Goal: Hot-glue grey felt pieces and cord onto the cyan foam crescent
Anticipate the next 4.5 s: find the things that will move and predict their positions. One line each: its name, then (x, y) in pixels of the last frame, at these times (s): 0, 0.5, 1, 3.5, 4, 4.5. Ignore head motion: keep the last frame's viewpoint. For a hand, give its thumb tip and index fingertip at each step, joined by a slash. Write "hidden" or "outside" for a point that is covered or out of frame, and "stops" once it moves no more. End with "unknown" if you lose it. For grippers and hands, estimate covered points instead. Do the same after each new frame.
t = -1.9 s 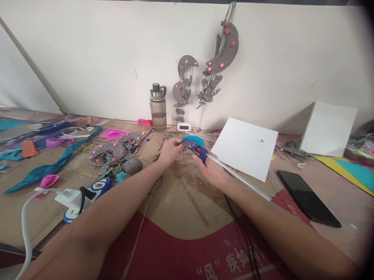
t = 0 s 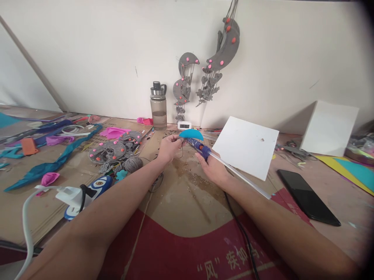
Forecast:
cyan foam crescent: (191, 134) (190, 132) (193, 135) (196, 109) (198, 110) (199, 112)
blue hot glue gun: (201, 148) (202, 148) (200, 148) (192, 164) stops
left hand: (184, 139)/(183, 140) (185, 137)/(183, 138) (186, 140)/(184, 142) (184, 115)/(182, 118) stops

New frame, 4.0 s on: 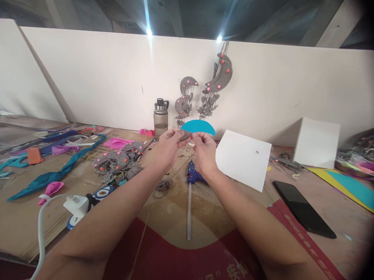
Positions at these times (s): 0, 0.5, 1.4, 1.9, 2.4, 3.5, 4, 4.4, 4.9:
cyan foam crescent: (198, 126) (199, 127) (199, 127) (202, 128) (201, 127) (197, 128) (198, 129) (192, 125) (185, 124)
left hand: (187, 131)/(185, 134) (186, 132)/(183, 134) (181, 132)/(180, 132) (190, 135)/(187, 132) (188, 132)/(188, 134) (193, 139)/(181, 130) (190, 138)/(185, 133) stops

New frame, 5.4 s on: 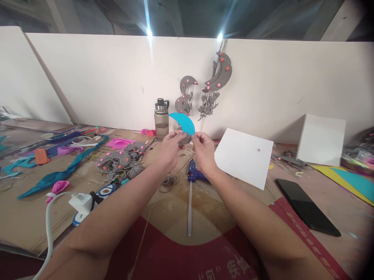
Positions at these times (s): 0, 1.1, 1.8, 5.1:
cyan foam crescent: (184, 122) (184, 122) (153, 123) (128, 108)
length of grey cord: (169, 183) (172, 180) (162, 169) (160, 213)
left hand: (188, 135)/(185, 136) (189, 133)/(189, 136) (161, 129)/(160, 131) (139, 111)/(138, 108)
right hand: (194, 135)/(192, 139) (194, 134)/(193, 136) (164, 163)/(160, 164) (157, 181)/(156, 177)

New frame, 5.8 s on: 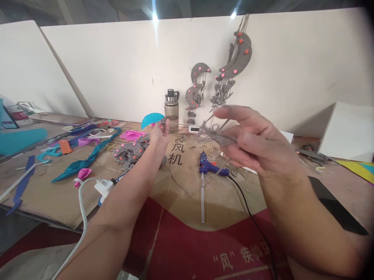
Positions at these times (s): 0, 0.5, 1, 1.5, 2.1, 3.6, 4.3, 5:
cyan foam crescent: (152, 119) (150, 122) (163, 124) (177, 127) (181, 132) (186, 134) (194, 135) (194, 135)
blue hot glue gun: (206, 165) (206, 165) (206, 165) (205, 165) (216, 148) (216, 146) (213, 149) (212, 150)
length of grey cord: (213, 134) (199, 186) (189, 224) (179, 209) stops

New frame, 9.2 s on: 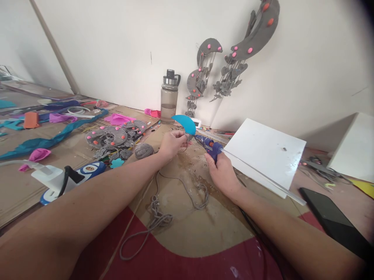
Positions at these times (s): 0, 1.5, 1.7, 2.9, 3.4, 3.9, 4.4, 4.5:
cyan foam crescent: (186, 123) (214, 93) (207, 89) (202, 93) (200, 97) (200, 98) (204, 103) (203, 104)
blue hot glue gun: (212, 146) (202, 165) stops
length of grey cord: (158, 215) hidden (156, 224) (160, 221) (160, 220) stops
left hand: (190, 135)/(190, 137) (198, 110)/(200, 115) (201, 110)/(201, 114) (208, 112)/(205, 116) (201, 114)/(203, 117) (198, 113)/(199, 116) (208, 129)/(203, 122) (208, 129)/(203, 122)

